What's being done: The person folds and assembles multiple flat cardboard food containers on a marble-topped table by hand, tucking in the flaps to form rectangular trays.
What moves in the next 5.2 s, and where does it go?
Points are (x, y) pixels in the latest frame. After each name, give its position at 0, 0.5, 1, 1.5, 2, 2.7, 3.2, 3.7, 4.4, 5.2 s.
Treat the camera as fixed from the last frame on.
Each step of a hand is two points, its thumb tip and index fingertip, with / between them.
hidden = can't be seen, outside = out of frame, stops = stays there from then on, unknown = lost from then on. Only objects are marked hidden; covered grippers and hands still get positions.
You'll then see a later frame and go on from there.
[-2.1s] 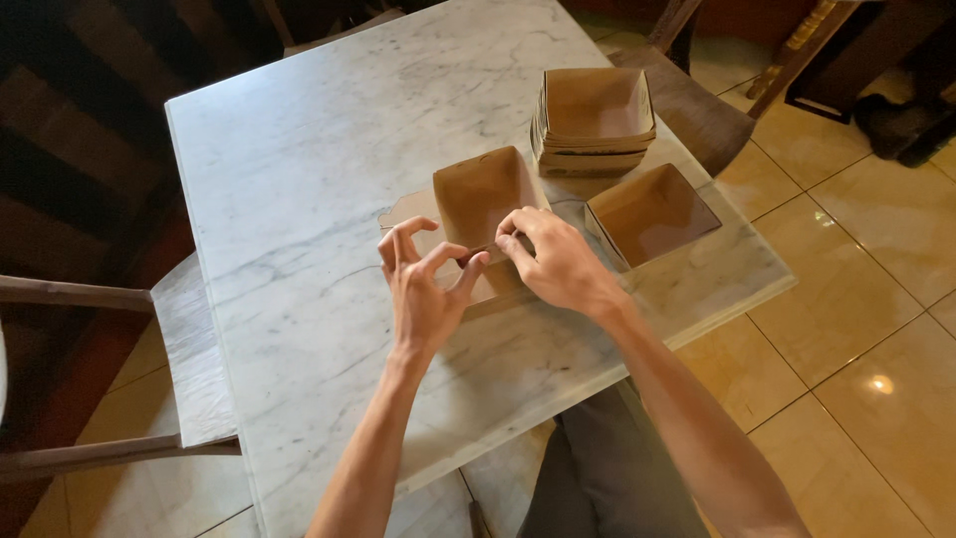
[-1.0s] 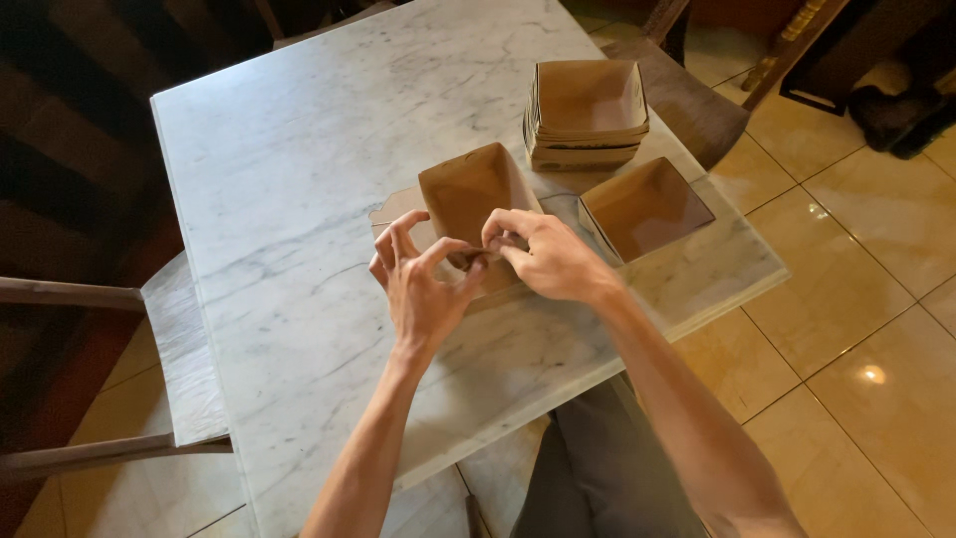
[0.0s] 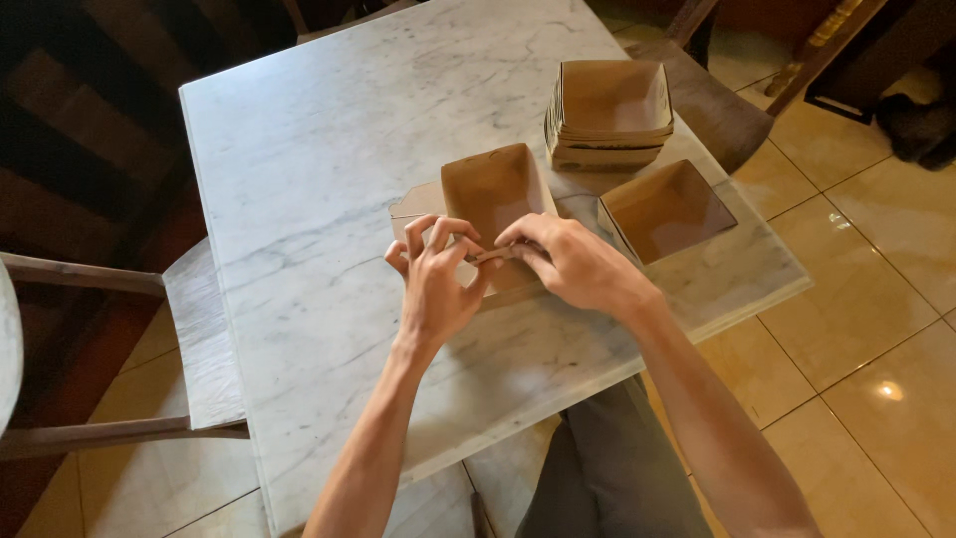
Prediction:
brown cardboard tray: (494, 202) (498, 200) (493, 205) (498, 204) (499, 203) (503, 217) (621, 198) (663, 218) (666, 217) (656, 214)
left hand: (490, 262)/(483, 262) (496, 260)/(499, 246) (500, 261)/(487, 265) (492, 275)/(458, 275) (491, 277)/(469, 276) (465, 267)/(449, 214) (490, 280)/(483, 238) (494, 282)/(492, 260) (493, 281)/(493, 262) (490, 309)/(492, 266)
right hand: (514, 254)/(502, 252) (516, 249)/(515, 248) (517, 254)/(510, 250) (503, 265)/(500, 263) (502, 262)/(495, 266) (477, 278)/(517, 205) (662, 267)/(619, 187) (692, 264)/(654, 206) (677, 268)/(644, 195) (614, 231)/(613, 190)

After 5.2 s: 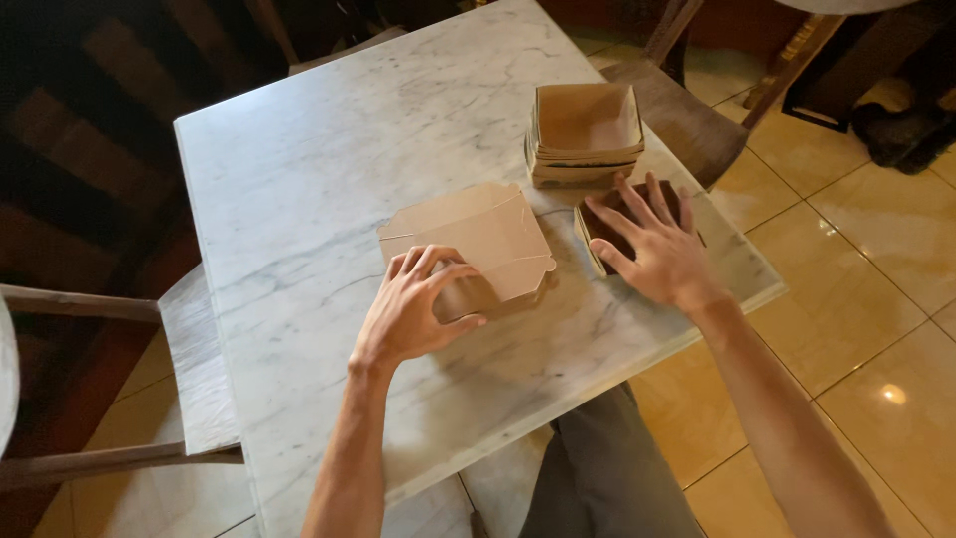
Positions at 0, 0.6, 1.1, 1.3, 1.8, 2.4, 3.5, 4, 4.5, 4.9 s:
left hand: (473, 324)/(473, 282) (467, 328)/(464, 272) (462, 331)/(465, 264) (460, 324)/(464, 270) (453, 280)/(454, 284) (449, 262)/(439, 260) (454, 284)/(447, 261) (453, 285)/(448, 261) (453, 286)/(444, 249) (456, 294)/(461, 270)
right hand: (589, 245)/(588, 206) (494, 308)/(487, 275) (503, 313)/(495, 282) (498, 303)/(496, 285) (506, 276)/(507, 272) (502, 265)/(492, 249) (454, 275)/(475, 244) (495, 279)/(496, 246) (514, 274)/(525, 238) (522, 292)/(529, 282)

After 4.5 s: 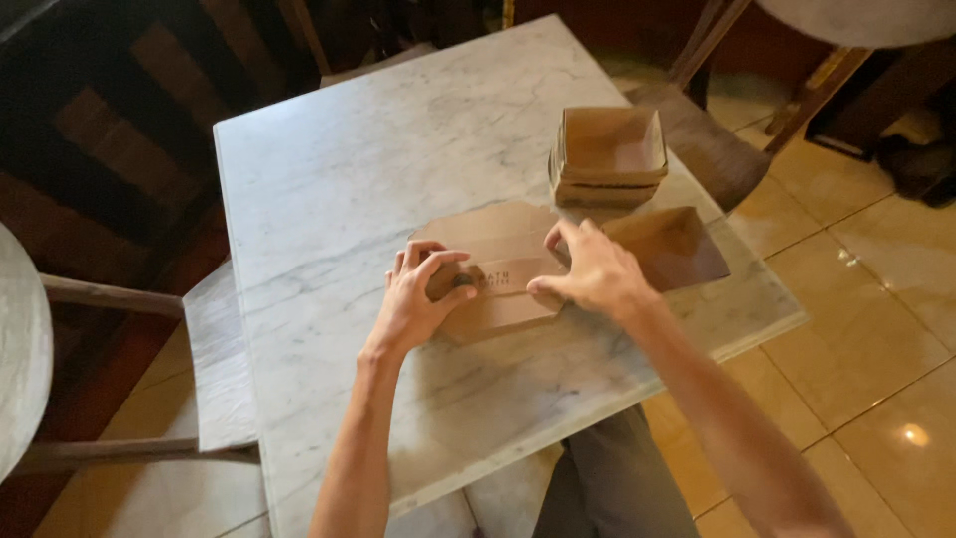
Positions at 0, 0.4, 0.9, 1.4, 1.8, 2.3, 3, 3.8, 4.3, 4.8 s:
flat die-cut cardboard tray blank: (490, 256) (489, 254) (493, 257) (505, 246) (504, 242) (502, 243) (506, 249) (511, 255) (505, 250) (503, 256)
left hand: (475, 297)/(467, 260) (477, 305)/(484, 282) (452, 285)/(458, 288) (481, 310)/(482, 299) (491, 290)/(477, 254) (490, 297)/(493, 278) (497, 303)/(493, 272) (475, 330)/(459, 310) (460, 298)/(441, 297) (465, 302)/(458, 272)
right hand: (536, 288)/(548, 254) (542, 306)/(550, 297) (535, 311)/(525, 300) (523, 300)/(518, 302) (516, 280)/(514, 264) (504, 297)/(515, 261) (541, 295)/(538, 255) (525, 317)/(536, 311) (479, 298)/(478, 289) (468, 308)/(475, 277)

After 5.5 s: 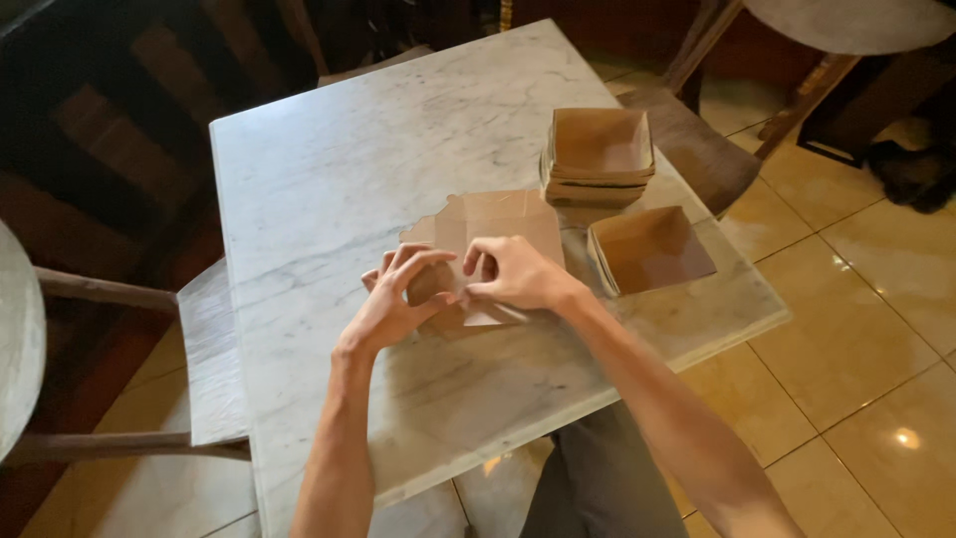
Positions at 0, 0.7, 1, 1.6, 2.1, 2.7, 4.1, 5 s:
flat die-cut cardboard tray blank: (497, 253) (484, 251) (476, 253) (479, 253) (480, 251) (482, 245) (491, 238) (496, 258)
left hand: (456, 306)/(456, 258) (510, 321)/(510, 313) (508, 313)/(517, 295) (501, 320)/(519, 294) (503, 318)/(521, 294) (492, 280)/(495, 275) (469, 293)/(467, 289) (461, 311)/(454, 307)
right hand: (467, 296)/(470, 278) (551, 297)/(541, 287) (536, 267)/(536, 262) (540, 274)/(543, 256) (544, 281)/(554, 266) (545, 281)/(540, 274) (558, 300)/(524, 273) (480, 310)/(480, 293)

